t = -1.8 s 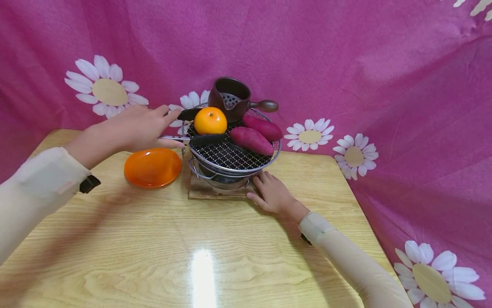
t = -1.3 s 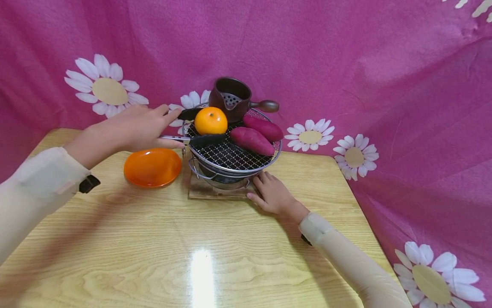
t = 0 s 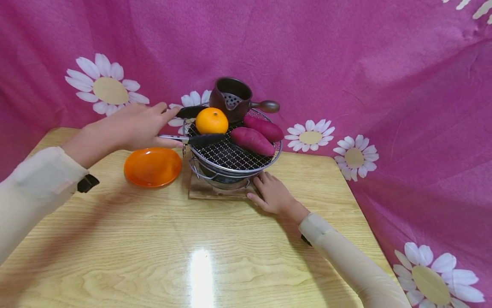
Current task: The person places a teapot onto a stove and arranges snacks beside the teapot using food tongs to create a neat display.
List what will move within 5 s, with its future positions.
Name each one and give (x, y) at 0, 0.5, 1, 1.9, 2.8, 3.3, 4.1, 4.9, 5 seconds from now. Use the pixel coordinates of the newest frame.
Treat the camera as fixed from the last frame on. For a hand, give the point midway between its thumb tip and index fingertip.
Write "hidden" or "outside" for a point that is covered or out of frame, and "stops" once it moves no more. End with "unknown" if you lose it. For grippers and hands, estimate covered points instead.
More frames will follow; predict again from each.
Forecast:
black-tipped metal food tongs: (177, 126) (176, 124) (176, 122) (173, 121) (168, 117) (168, 117) (168, 114) (165, 110) (163, 110)
left hand: (189, 128) (189, 127) (188, 125) (185, 123) (181, 119) (181, 118) (181, 116) (178, 112) (177, 111)

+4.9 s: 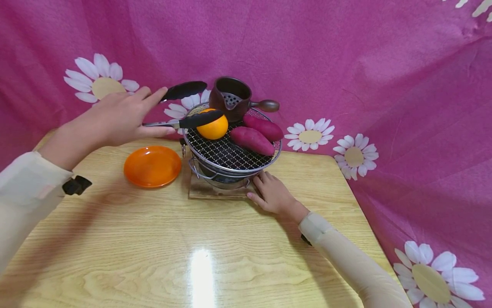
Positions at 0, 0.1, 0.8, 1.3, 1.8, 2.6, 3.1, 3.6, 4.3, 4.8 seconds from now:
black-tipped metal food tongs: (164, 110) (163, 110) (157, 108) (153, 105) (146, 102) (136, 103) (132, 108) (126, 110) (116, 112) (110, 117)
left hand: (177, 112) (176, 111) (171, 108) (166, 106) (158, 103) (153, 106) (147, 110) (140, 109) (129, 114) (124, 117)

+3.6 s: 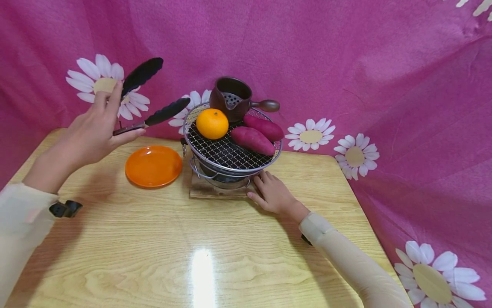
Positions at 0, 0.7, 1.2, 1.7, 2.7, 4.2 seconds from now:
black-tipped metal food tongs: (128, 110) (118, 113) (112, 117) (113, 119) (103, 120) (98, 135)
left hand: (141, 109) (130, 114) (125, 117) (124, 118) (113, 120) (108, 142)

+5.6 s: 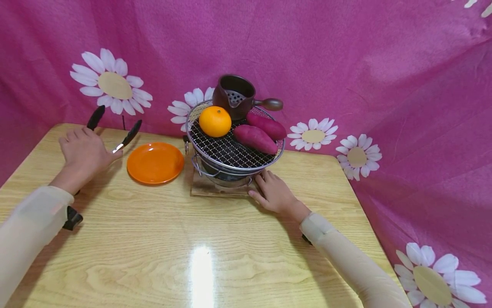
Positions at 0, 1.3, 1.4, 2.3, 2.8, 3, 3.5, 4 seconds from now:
black-tipped metal food tongs: (103, 140) (102, 151) stops
left hand: (112, 145) (113, 153) (113, 154) (113, 155) (112, 156) (113, 157) (112, 156) (116, 151)

